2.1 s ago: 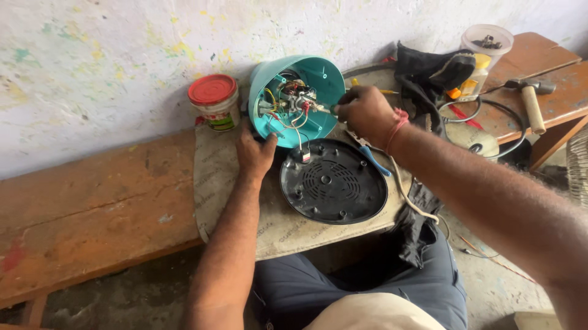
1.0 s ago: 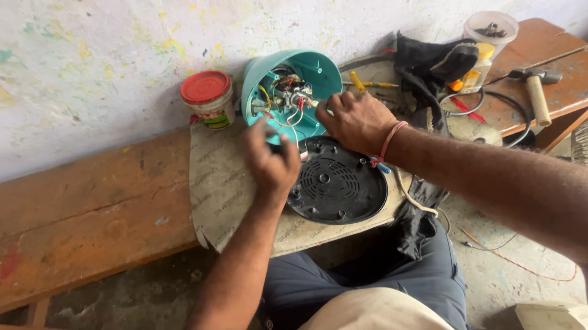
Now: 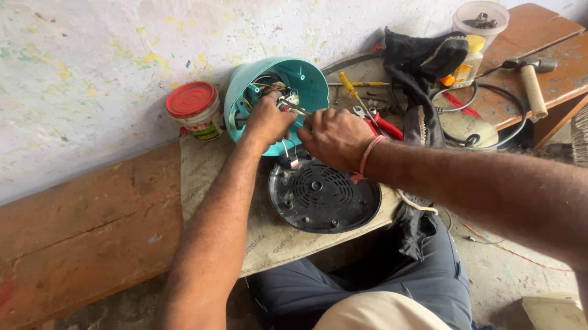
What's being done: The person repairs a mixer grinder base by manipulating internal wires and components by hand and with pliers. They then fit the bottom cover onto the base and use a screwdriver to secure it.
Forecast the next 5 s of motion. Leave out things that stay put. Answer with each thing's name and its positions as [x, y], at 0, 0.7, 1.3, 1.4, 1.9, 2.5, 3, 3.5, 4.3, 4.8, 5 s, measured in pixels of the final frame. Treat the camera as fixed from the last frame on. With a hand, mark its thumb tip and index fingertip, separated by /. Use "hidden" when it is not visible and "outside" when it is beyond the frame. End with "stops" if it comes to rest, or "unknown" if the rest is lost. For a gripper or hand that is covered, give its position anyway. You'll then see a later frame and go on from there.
green-handled screwdriver: [302, 113] [300, 107] [300, 109] [300, 109] [299, 108] [402, 86] [365, 98] [383, 111] stops
off-white power cord: [405, 199] [405, 199] [405, 199] [405, 199] [405, 199] [405, 199] [405, 199] [357, 112] [339, 110] stops
left hand: [291, 116]/[285, 97] [296, 107]/[283, 91] [291, 107]/[282, 98] [292, 107]/[283, 98] [291, 107]/[286, 101] [279, 145]/[270, 122] [254, 203]/[251, 194] [316, 165]/[311, 144] [324, 148]/[313, 121] [333, 149]/[331, 130] [306, 130]/[298, 112]
right hand: [316, 137]/[316, 127] [315, 121]/[325, 118] [317, 124]/[326, 123] [316, 124]/[326, 122] [314, 125]/[322, 119] [405, 99]/[414, 82] [370, 105]/[367, 101] [350, 116]/[351, 112] [333, 123]/[337, 116] [335, 117]/[337, 113] [337, 119]/[335, 115]

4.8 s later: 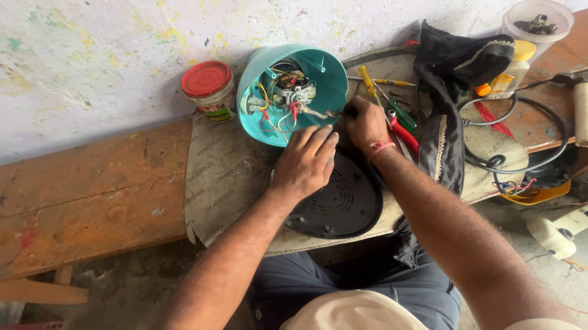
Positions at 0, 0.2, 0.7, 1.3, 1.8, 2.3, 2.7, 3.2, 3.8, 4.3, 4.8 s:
teal mixer grinder base: [292, 93] [292, 93] [292, 93] [292, 93] [292, 93] [302, 94] [303, 94] [275, 68] stops
black vented bottom cover: [335, 192] [335, 192] [335, 192] [335, 192] [335, 192] [335, 192] [335, 192] [335, 192] [335, 192] [324, 189] [327, 194]
off-white power cord: [336, 115] [335, 116] [336, 114] [335, 114] [337, 112] [338, 114] [338, 113] [337, 115] [336, 115] [383, 160] [383, 160]
left hand: [331, 153]/[332, 133] [304, 130]/[296, 111] [301, 132]/[299, 120] [299, 129]/[296, 124] [304, 127]/[296, 124] [284, 92]/[257, 35] [261, 68]/[263, 22] [295, 127]/[290, 118] [299, 146]/[303, 127] [268, 219]/[282, 197] [266, 207]/[274, 191]
right hand: [346, 114]/[348, 110] [347, 117]/[345, 112] [347, 117]/[346, 112] [347, 117]/[347, 113] [347, 118]/[347, 110] [349, 118]/[351, 114] [349, 117]/[352, 114] [347, 119]/[350, 115] [346, 119]/[351, 115] [339, 241]/[336, 212] [356, 233]/[348, 219]

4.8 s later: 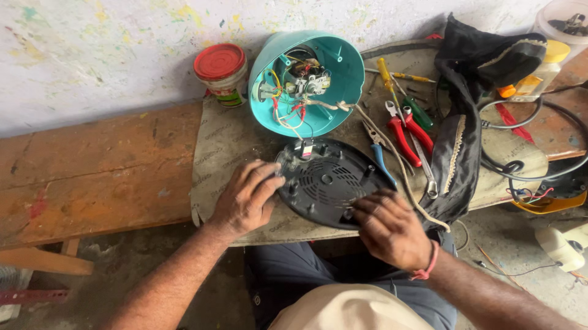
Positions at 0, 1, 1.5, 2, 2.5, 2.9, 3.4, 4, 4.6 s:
black vented bottom cover: [334, 182] [315, 99] [316, 100] [316, 101] [315, 105] [315, 107] [315, 107] [317, 106] [309, 91]
left hand: [271, 192]/[281, 176] [269, 128]/[261, 117] [280, 128]/[259, 113] [279, 130]/[255, 111] [278, 130]/[259, 113] [281, 133]/[262, 115] [281, 133]/[260, 116] [278, 136]/[255, 113] [272, 125]/[249, 110]
right hand: [361, 224]/[355, 208] [361, 106]/[372, 84] [356, 106]/[368, 85] [354, 107]/[366, 88] [354, 114]/[364, 95] [353, 114]/[364, 94] [354, 114]/[365, 95] [355, 112]/[366, 93] [351, 90]/[367, 74]

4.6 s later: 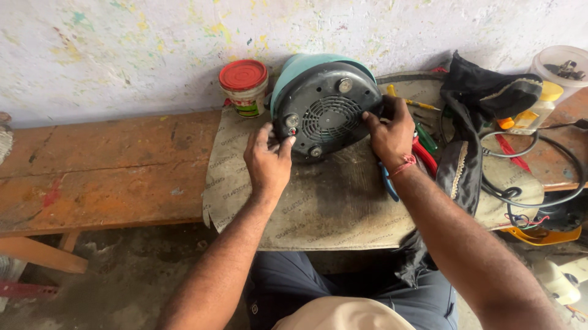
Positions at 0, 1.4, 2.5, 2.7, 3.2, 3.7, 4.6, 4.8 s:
black vented bottom cover: [327, 112] [315, 150] [324, 113] [324, 111] [327, 110] [327, 113] [338, 150] [329, 120]
left hand: [292, 138]/[273, 123] [319, 163]/[298, 128] [294, 133]/[270, 123] [296, 131]/[271, 122] [300, 132]/[275, 122] [301, 139]/[274, 128] [304, 173]/[280, 161] [299, 144]/[275, 133]
right hand: [366, 114]/[381, 101] [334, 140]/[311, 120] [360, 117]/[370, 99] [359, 114]/[371, 98] [361, 108]/[376, 92] [363, 115]/[378, 99] [375, 149]/[386, 122] [368, 123]/[379, 104]

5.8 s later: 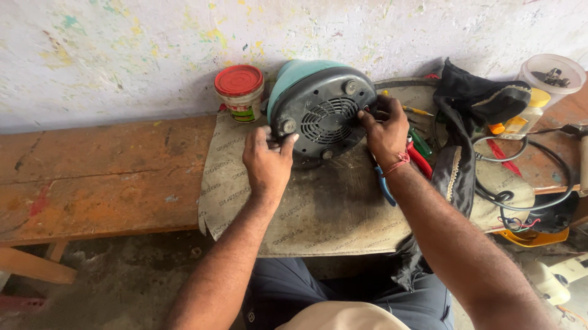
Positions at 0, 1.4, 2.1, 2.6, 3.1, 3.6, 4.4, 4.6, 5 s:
teal mixer grinder base: [303, 71] [317, 69] [320, 68] [315, 68] [310, 69] stops
green-handled screwdriver: [419, 141] [419, 141] [419, 133] [418, 128] [441, 122] [449, 123] stops
red-handled cutting pliers: [418, 159] [418, 159] [418, 159] [418, 159] [418, 159] [400, 137] [452, 131] [435, 129] [442, 145]
left hand: [296, 136]/[273, 131] [323, 122]/[287, 71] [319, 123]/[286, 75] [317, 124]/[285, 83] stops
right hand: [362, 112]/[375, 99] [360, 111]/[374, 102] [396, 118]/[404, 105] [419, 136]/[423, 124] [442, 128]/[453, 119] [394, 156]/[399, 143] [440, 122]/[450, 118] [426, 142]/[436, 130] [404, 150]/[404, 142]

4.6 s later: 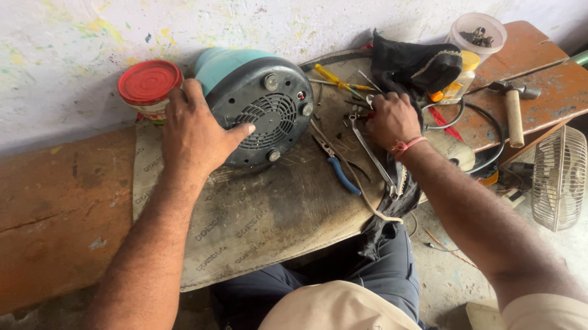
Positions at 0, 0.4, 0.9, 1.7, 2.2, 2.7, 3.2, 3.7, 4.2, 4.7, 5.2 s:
black vented bottom cover: [259, 113] [259, 112] [258, 112] [264, 112] [263, 106] stops
green-handled screwdriver: [372, 83] [372, 83] [372, 83] [372, 83] [372, 83] [372, 83] [372, 83] [372, 83] [372, 83] [372, 83] [393, 91]
red-handled cutting pliers: [379, 111] [390, 133] stops
small metal screw: hidden hidden hidden [328, 125] [252, 92] hidden hidden hidden hidden [240, 85] [240, 85]
left hand: [250, 129]/[196, 87] [250, 128]/[197, 86] [250, 127]/[197, 86] [255, 126]/[203, 77] [252, 118]/[200, 65] [244, 111]/[201, 61] [250, 112]/[202, 62] [255, 116]/[204, 62] [251, 117]/[204, 62] [258, 108]/[201, 66] [254, 105]/[198, 68]
right hand: [370, 121]/[378, 106] [350, 133]/[349, 124] [341, 143]/[329, 135] [332, 128]/[338, 124] [258, 94]/[263, 91] [249, 92]/[252, 85] [247, 91]/[248, 84] [249, 90]/[252, 84] [269, 114]/[245, 85] [347, 121]/[353, 109] [355, 88]/[360, 77]

